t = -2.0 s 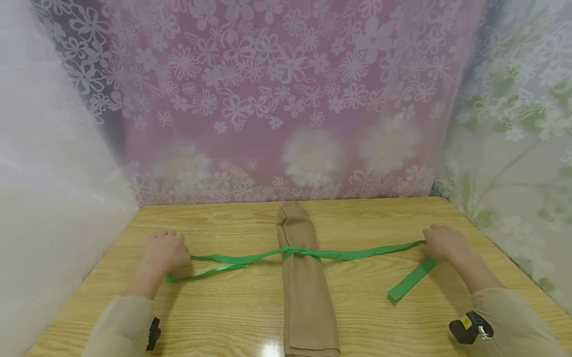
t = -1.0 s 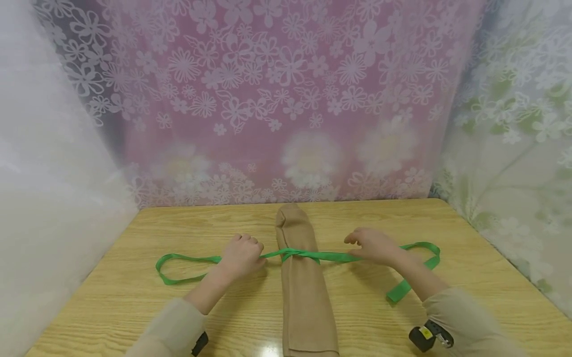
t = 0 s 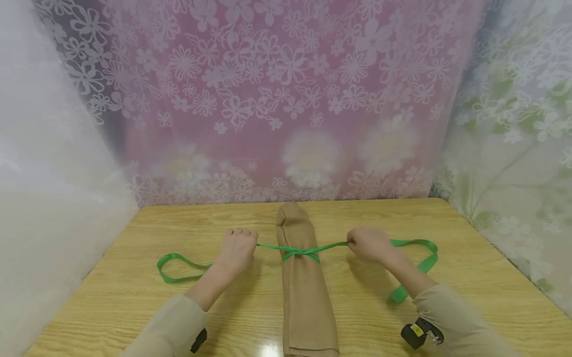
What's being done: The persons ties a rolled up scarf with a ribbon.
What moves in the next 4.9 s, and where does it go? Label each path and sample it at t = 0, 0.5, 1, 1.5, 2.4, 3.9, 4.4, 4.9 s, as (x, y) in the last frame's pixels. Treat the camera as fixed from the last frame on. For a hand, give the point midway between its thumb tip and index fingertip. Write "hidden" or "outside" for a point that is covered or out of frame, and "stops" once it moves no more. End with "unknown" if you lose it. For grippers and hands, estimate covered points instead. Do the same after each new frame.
left hand: (256, 247) (246, 249) (260, 228) (261, 224) (265, 218) (279, 223) (290, 220) (296, 212)
right hand: (355, 247) (356, 241) (354, 227) (352, 224) (342, 215) (328, 224) (318, 221) (305, 219)

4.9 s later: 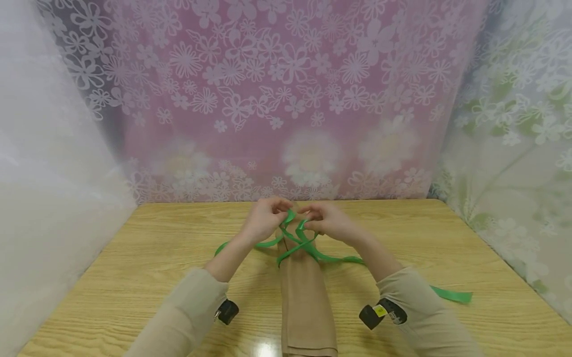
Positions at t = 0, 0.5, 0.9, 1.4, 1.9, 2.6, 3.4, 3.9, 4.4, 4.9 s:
right hand: (305, 218) (299, 219) (303, 215) (302, 214) (302, 217) (306, 229) (308, 225) (307, 226) (309, 227) (304, 233)

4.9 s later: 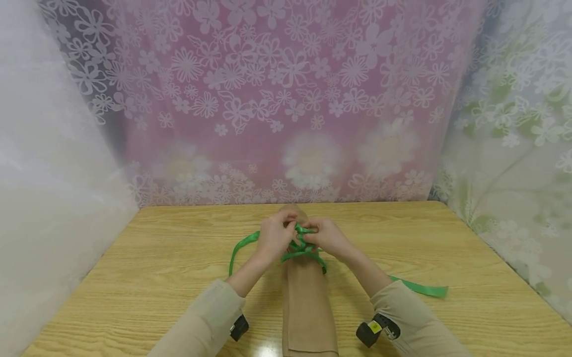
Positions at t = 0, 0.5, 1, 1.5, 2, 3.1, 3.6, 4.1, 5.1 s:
left hand: (303, 220) (301, 221) (302, 226) (299, 228) (295, 229) (290, 231) (288, 229) (286, 228) (273, 232)
right hand: (304, 235) (304, 226) (306, 220) (309, 222) (315, 224) (344, 231) (356, 230) (370, 232) (395, 225)

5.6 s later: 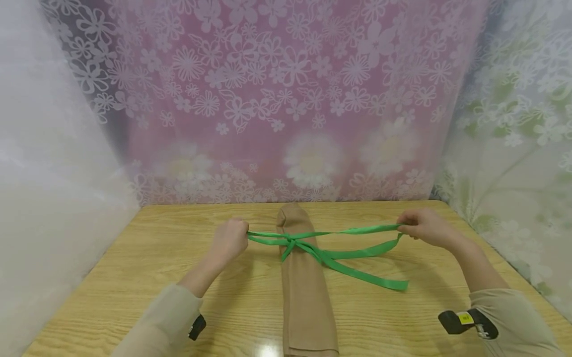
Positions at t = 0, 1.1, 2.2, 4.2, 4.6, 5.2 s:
left hand: (250, 236) (207, 233) (172, 240) (169, 252) (173, 254) (197, 246)
right hand: (401, 228) (412, 234) (427, 235) unknown

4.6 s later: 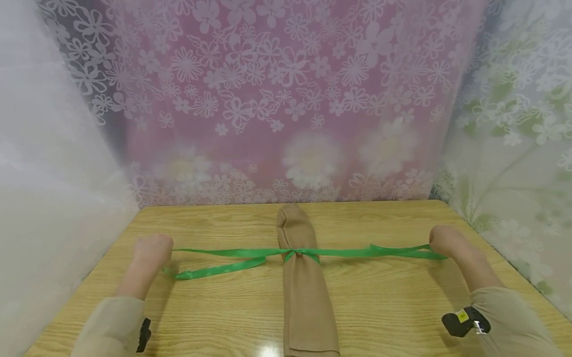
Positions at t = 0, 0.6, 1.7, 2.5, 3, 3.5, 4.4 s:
left hand: (172, 255) (197, 248) (267, 261) (272, 258) (267, 252) (267, 253) (263, 258)

